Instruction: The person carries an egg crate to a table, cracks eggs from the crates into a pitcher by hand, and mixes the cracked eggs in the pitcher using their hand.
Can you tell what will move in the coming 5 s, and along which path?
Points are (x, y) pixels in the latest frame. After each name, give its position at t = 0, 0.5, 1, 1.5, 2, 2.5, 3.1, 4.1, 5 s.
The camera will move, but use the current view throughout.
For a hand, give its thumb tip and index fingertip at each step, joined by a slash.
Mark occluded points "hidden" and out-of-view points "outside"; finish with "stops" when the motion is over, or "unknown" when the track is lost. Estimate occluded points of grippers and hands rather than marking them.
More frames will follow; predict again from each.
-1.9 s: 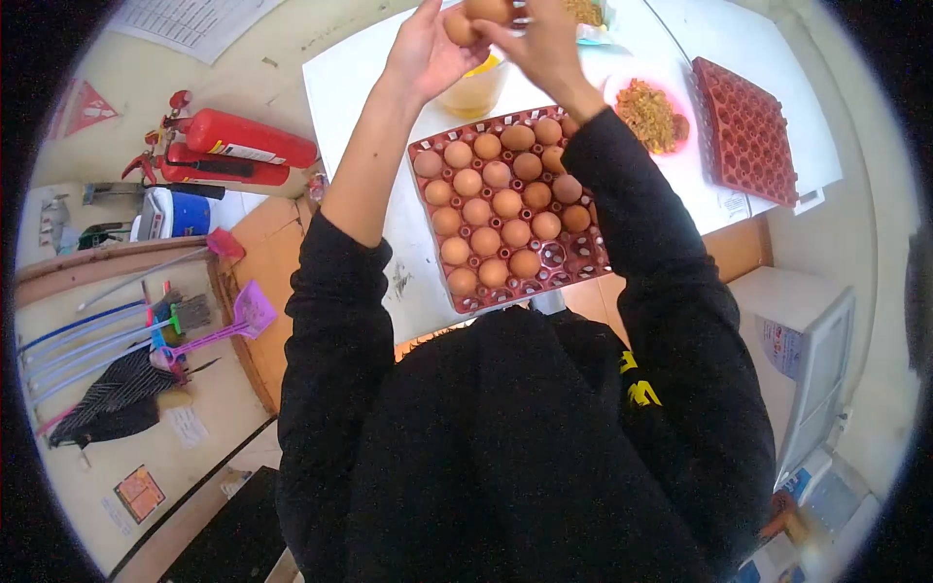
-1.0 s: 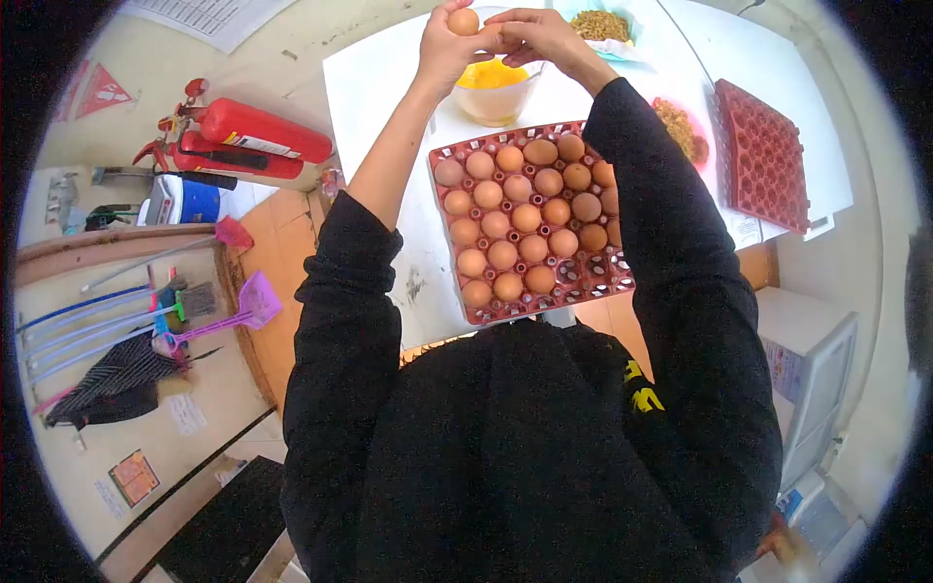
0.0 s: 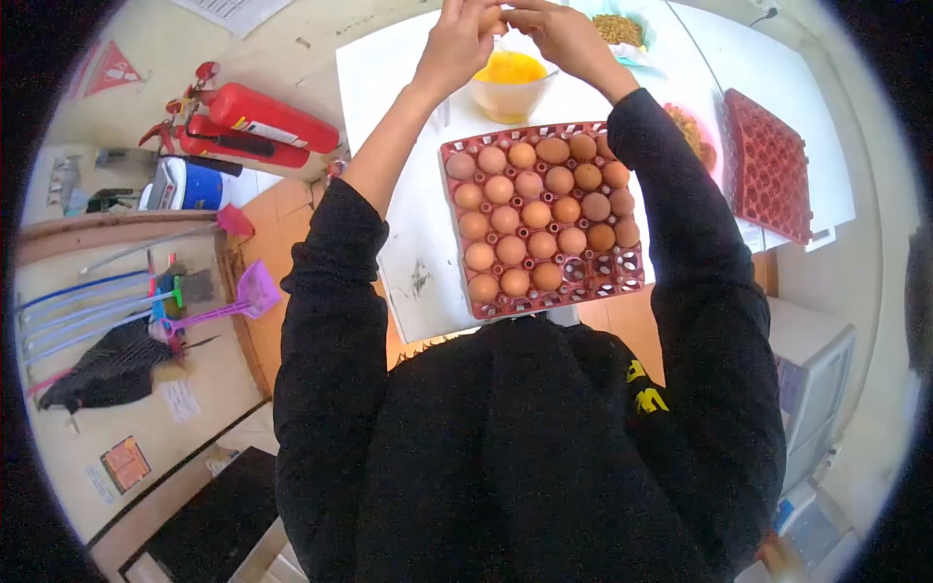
brown egg: (469, 12) (247, 125) (320, 103) (454, 47) (472, 11) (499, 14) (498, 22) (503, 23) (487, 16)
brown egg: (494, 22) (297, 130) hidden hidden hidden hidden hidden hidden hidden
brown egg: (547, 275) (547, 275) (545, 277) (553, 51) (517, 23) (540, 32) hidden (542, 29) (559, 27)
left hand: (491, 29)/outside (268, 125)/(250, 107) (313, 98)/(320, 83) (426, 19)/(465, 27) (478, 0)/outside (502, 12)/(501, 6) (511, 29)/(496, 13) (501, 18)/(501, 19) (487, 24)/(486, 3)
right hand: (521, 34)/(500, 15) (320, 97)/(322, 72) (541, 288)/(527, 273) (555, 79)/(560, 57) (531, 11)/(514, 11) (510, 18)/(512, 10) (507, 19)/(514, 18) (519, 13)/(523, 23) (540, 20)/(547, 25)

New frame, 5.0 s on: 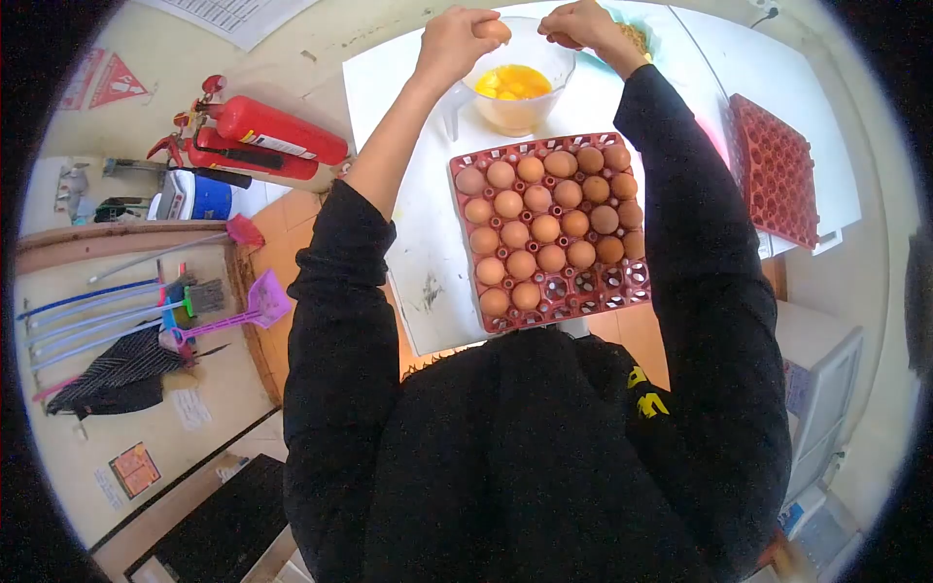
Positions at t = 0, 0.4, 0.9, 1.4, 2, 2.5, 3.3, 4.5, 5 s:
brown egg: (493, 31) (496, 25) (496, 18) (499, 7) (506, 4) (512, 2) (501, 13) outside (467, 6)
left hand: (492, 39)/(491, 17) (502, 29)/(503, 19) (507, 25)/(499, 5) (506, 18)/outside outside outside (500, 4)/(495, 5) outside (478, 6)/outside
right hand: (545, 33)/(552, 38) (540, 30)/(545, 30) (529, 18)/(533, 22) (538, 18)/(545, 17) (551, 14)/(556, 12) outside (514, 1)/outside (546, 10)/(557, 9) outside

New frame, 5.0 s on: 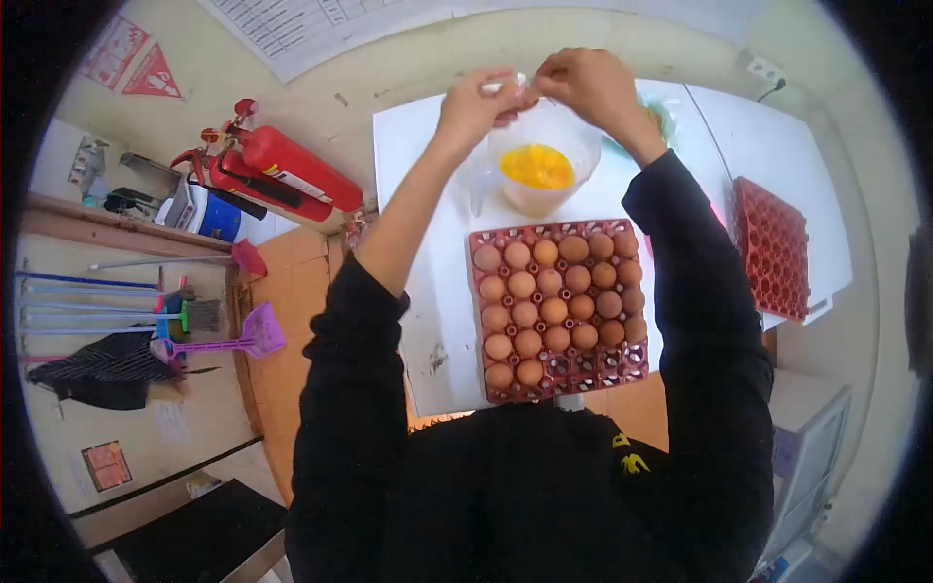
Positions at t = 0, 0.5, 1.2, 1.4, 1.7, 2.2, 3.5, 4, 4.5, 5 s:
brown egg: (513, 92) (444, 121) (324, 211) hidden hidden hidden hidden hidden hidden hidden
brown egg: hidden hidden hidden (491, 113) (436, 145) (422, 201) (359, 258) (362, 266) (365, 265) (379, 256)
left hand: (524, 95)/(510, 81) (432, 116)/(445, 114) (315, 202)/(323, 202) (317, 165)/(334, 167) (405, 128)/(446, 126) (404, 191)/(425, 185) (340, 255)/(357, 243) (343, 263)/(360, 251) (346, 261)/(362, 249) (359, 250)/(378, 239)
right hand: (540, 80)/(549, 71) (452, 106)/(432, 76) (453, 131)/(457, 121) (466, 95)/(476, 109) (457, 110)/(460, 97) (554, 165)/(551, 164) (541, 208)/(543, 210) (533, 200)/(533, 200) (526, 182)/(515, 186) (543, 179)/(524, 177)

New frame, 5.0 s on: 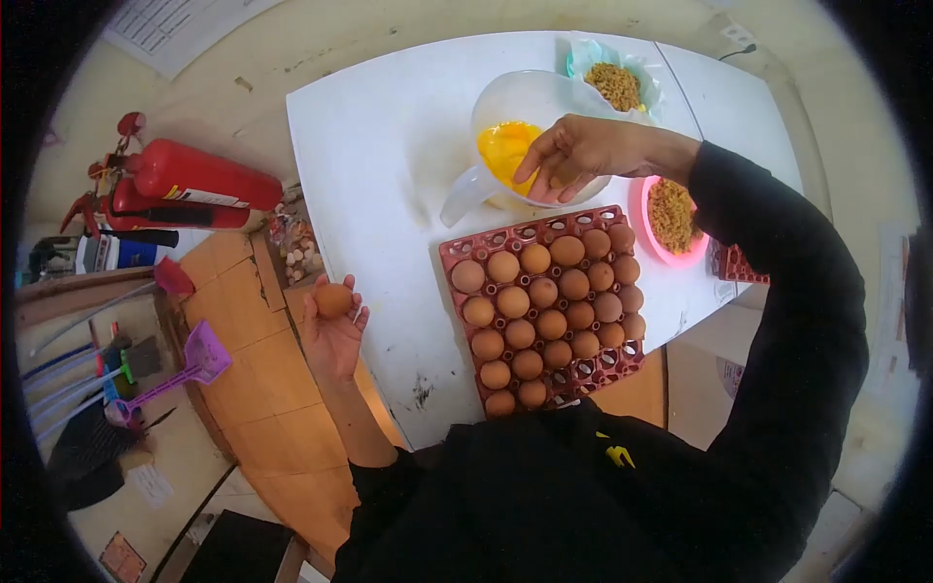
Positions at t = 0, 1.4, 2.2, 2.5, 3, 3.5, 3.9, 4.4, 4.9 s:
brown egg: (332, 300) (340, 279) (340, 278) (338, 280) (338, 282) (350, 270) (354, 269) (355, 314) (397, 335)
left hand: (304, 299)/(324, 277) (312, 278)/(332, 255) (311, 276)/(331, 256) (310, 277)/(330, 256) (311, 280)/(329, 259) (321, 267)/(340, 246) (324, 269)/(348, 246) (331, 323)/(343, 292) (368, 339)/(386, 314)
right hand: (558, 190)/(526, 182) (509, 206)/(499, 208) (524, 186)/(524, 184) (533, 193)/(533, 191) (527, 198)/(515, 205) (546, 186)/(524, 201) (569, 129)/(545, 132) (558, 179)/(553, 176) (606, 234)/(593, 237)

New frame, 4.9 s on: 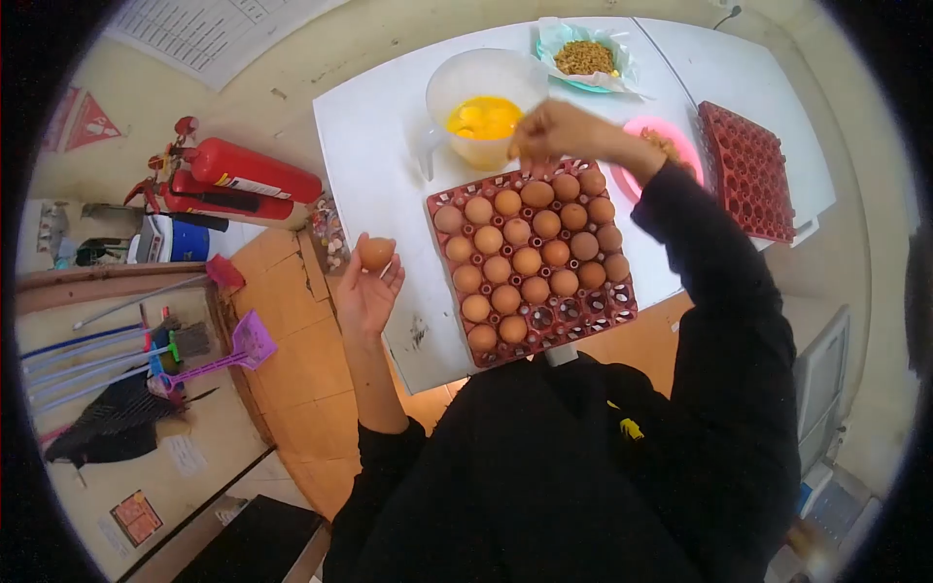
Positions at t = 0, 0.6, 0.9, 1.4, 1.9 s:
brown egg: (376, 254) (303, 371) (305, 353) (526, 311) hidden
left hand: (352, 254)/(368, 237) (287, 375)/(293, 358) (304, 360)/(303, 339) (540, 336)/(550, 321) (267, 359)/(258, 338)
right hand: (520, 145)/(516, 152) (483, 81)/(476, 86) (482, 90)/(492, 87) (481, 184)/(486, 174) (194, 251)/(200, 249)

